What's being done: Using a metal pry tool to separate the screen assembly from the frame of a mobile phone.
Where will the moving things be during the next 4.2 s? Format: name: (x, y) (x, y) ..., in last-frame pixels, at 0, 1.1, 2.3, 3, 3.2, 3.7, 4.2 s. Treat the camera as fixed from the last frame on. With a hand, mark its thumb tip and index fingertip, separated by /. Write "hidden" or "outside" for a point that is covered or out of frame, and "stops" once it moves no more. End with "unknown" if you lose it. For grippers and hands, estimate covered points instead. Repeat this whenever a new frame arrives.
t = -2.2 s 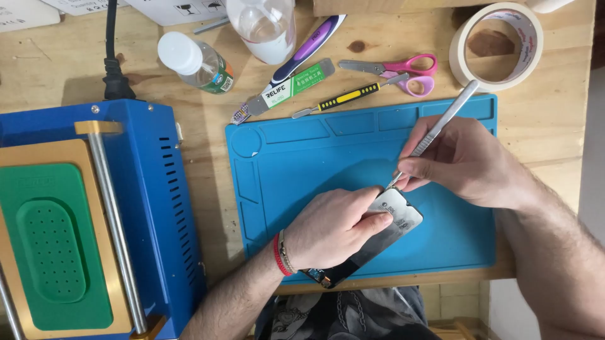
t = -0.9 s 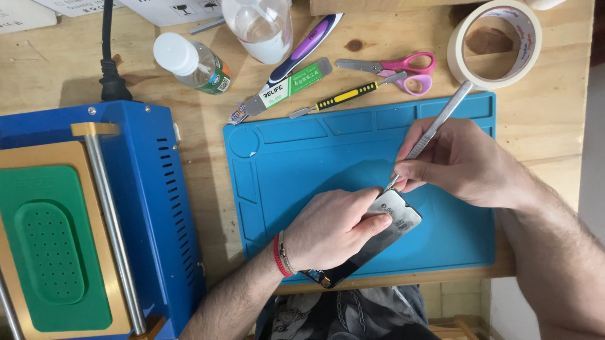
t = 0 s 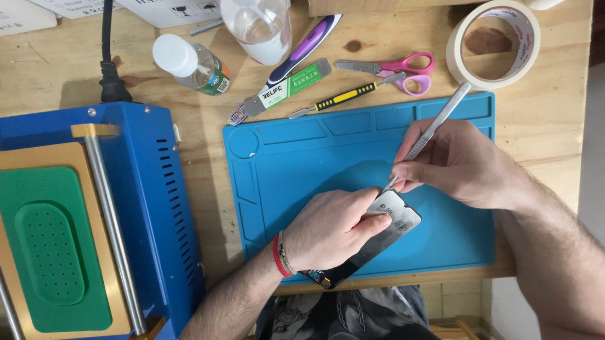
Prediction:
metal scalpel pry tool: (426, 137) (410, 139) (407, 140) (408, 138) (408, 138) (438, 122) (415, 171)
left hand: (385, 216)/(362, 219) (384, 214)/(357, 218) (384, 215)/(361, 217) (384, 216)/(360, 217) (384, 214)/(362, 217) (386, 215)/(360, 217) (385, 216)/(376, 214)
right hand: (395, 171)/(399, 169) (394, 159)/(397, 162) (398, 153)/(400, 158) (399, 148)/(403, 153) (400, 147)/(402, 151) (420, 139)/(402, 147) (382, 192)/(380, 192)

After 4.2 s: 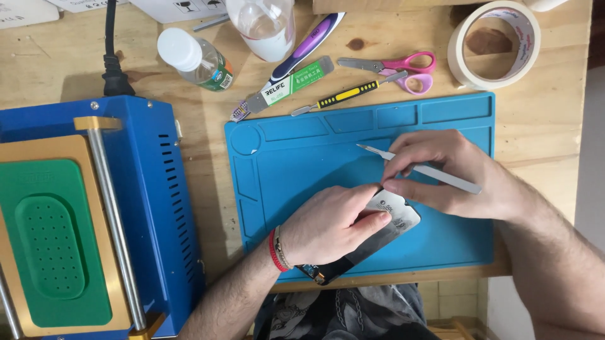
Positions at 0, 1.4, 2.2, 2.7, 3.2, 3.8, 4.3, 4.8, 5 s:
phone screen assembly: (358, 237) (366, 235) (295, 221) (371, 217) (455, 286) (361, 159) (309, 172) (327, 158) (317, 158)
metal scalpel pry tool: (418, 168) (428, 147) (488, 131) (457, 156) (481, 197) (474, 134) (444, 154) (447, 248) (422, 270)
left hand: (387, 214)/(378, 212) (391, 213)/(364, 215) (265, 162)/(294, 177) (382, 185)/(384, 189) outside/(417, 304) (364, 269)/(391, 178) (318, 175)/(312, 156) (337, 167)/(306, 118) (335, 164)/(300, 126)
right hand: (385, 189)/(383, 189) (396, 161)/(400, 164) (446, 128)/(456, 138) (436, 177)/(395, 158) (463, 244)/(450, 238) (442, 136)/(437, 120) (493, 183)/(410, 168) (402, 223)/(414, 212) (433, 304)/(412, 273)

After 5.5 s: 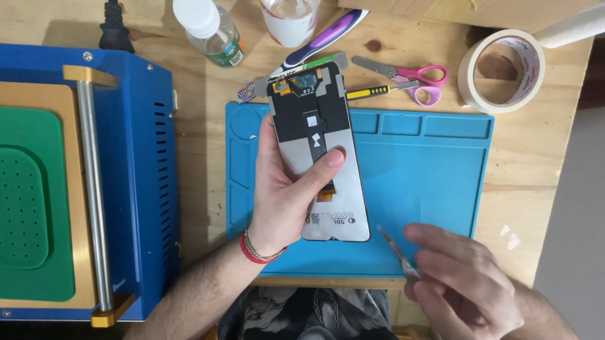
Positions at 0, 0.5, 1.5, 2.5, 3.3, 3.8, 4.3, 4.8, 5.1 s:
phone screen assembly: (320, 151) (313, 146) (314, 146) (317, 149) (325, 159) (324, 154) (317, 151) (334, 168) (317, 151)
metal scalpel pry tool: (416, 283) (412, 269) (408, 274) (405, 270) (440, 283) (406, 280) (402, 274) (454, 273) (482, 195)
left hand: (337, 155)/(308, 117) (330, 147)/(301, 110) (326, 142)/(300, 105) (329, 143)/(305, 113) (339, 154)/(318, 119) (338, 148)/(316, 116) (334, 147)/(305, 109) (350, 164)/(329, 122) (332, 147)/(305, 108)
right hand: (419, 278)/(428, 264) (411, 268)/(393, 247) (404, 258)/(393, 245) (403, 253)/(393, 239) (429, 244)/(446, 277) (404, 265)/(412, 276) (395, 258)/(393, 267) (418, 243)/(432, 237) (446, 209)/(447, 198)

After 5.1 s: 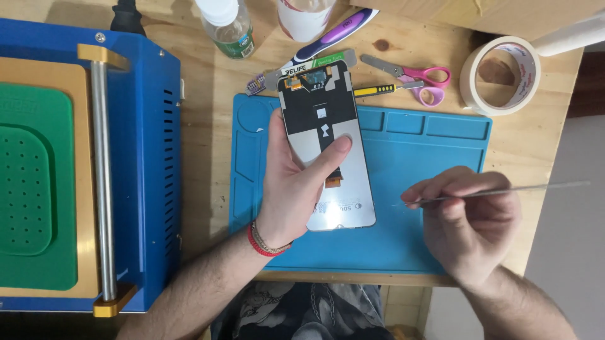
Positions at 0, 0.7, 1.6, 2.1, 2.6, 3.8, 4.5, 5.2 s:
phone screen assembly: (327, 146) (342, 158) (347, 163) (347, 163) (345, 165) (349, 170) (344, 162) (355, 163)
metal scalpel pry tool: (487, 193) (438, 160) (433, 166) (426, 170) (436, 165) (402, 183) (465, 144) (510, 156)
left hand: (343, 143)/(317, 103) (364, 159)/(339, 122) (366, 165)/(346, 127) (365, 164)/(345, 127) (363, 163)/(341, 133) (369, 169)/(349, 131) (363, 161)/(343, 123) (385, 181)/(352, 137)
right hand: (452, 205)/(452, 195) (403, 183)/(404, 178) (397, 197)/(403, 190) (392, 205)/(398, 194) (400, 193)/(403, 188) (383, 222)/(383, 211) (424, 164)/(431, 161) (450, 166)/(463, 163)

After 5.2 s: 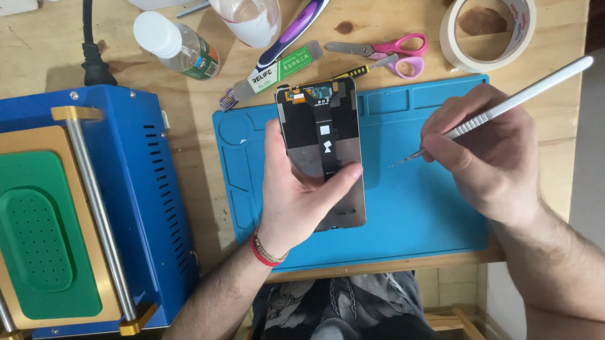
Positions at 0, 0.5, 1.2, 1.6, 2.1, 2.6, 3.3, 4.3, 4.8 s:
phone screen assembly: (324, 155) (328, 157) (313, 152) (317, 154) (316, 154) (315, 153) (317, 155) (320, 157) (337, 168)
metal scalpel pry tool: (490, 114) (441, 131) (432, 155) (439, 99) (442, 108) (400, 156) (421, 136) (466, 131) (452, 136)
left hand: (358, 167)/(316, 129) (356, 163)/(324, 123) (332, 151)/(302, 114) (337, 153)/(309, 116) (337, 152)/(310, 117) (335, 153)/(308, 118) (336, 152)/(311, 118) (340, 156)/(314, 121) (363, 177)/(334, 142)
right hand: (428, 138)/(441, 131) (387, 125)/(396, 123) (376, 144)/(390, 139) (385, 102)/(399, 108) (383, 110)/(390, 110) (388, 145)/(376, 142) (382, 124)/(383, 116) (427, 130)/(405, 122) (409, 160)/(396, 160)

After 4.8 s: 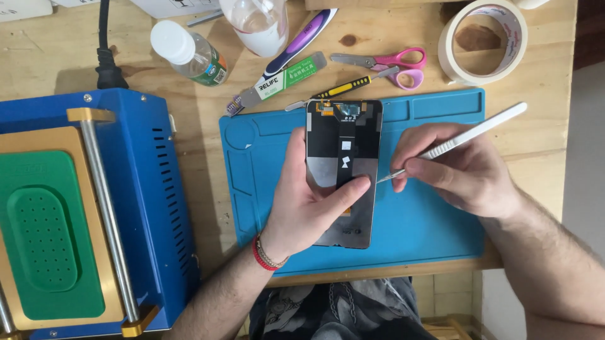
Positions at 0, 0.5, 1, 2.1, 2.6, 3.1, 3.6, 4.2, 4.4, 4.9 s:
metal scalpel pry tool: (452, 144) (453, 134) (448, 129) (444, 130) (433, 134) (435, 131) (431, 132) (427, 137) (432, 137) (472, 127)
left hand: (368, 182)/(339, 147) (365, 178)/(337, 141) (368, 182)/(341, 141) (366, 176)/(341, 133) (365, 179)/(344, 137) (364, 174)/(344, 137) (364, 174)/(343, 138) (359, 171)/(334, 134) stops
right hand: (411, 167)/(399, 166) (410, 162)/(402, 156) (405, 163)/(405, 153) (399, 165)/(402, 154) (395, 171)/(398, 162) (398, 161)/(399, 155) (397, 163)/(397, 157) (391, 172)/(392, 164) (392, 171)/(395, 161) (419, 148)/(418, 140)

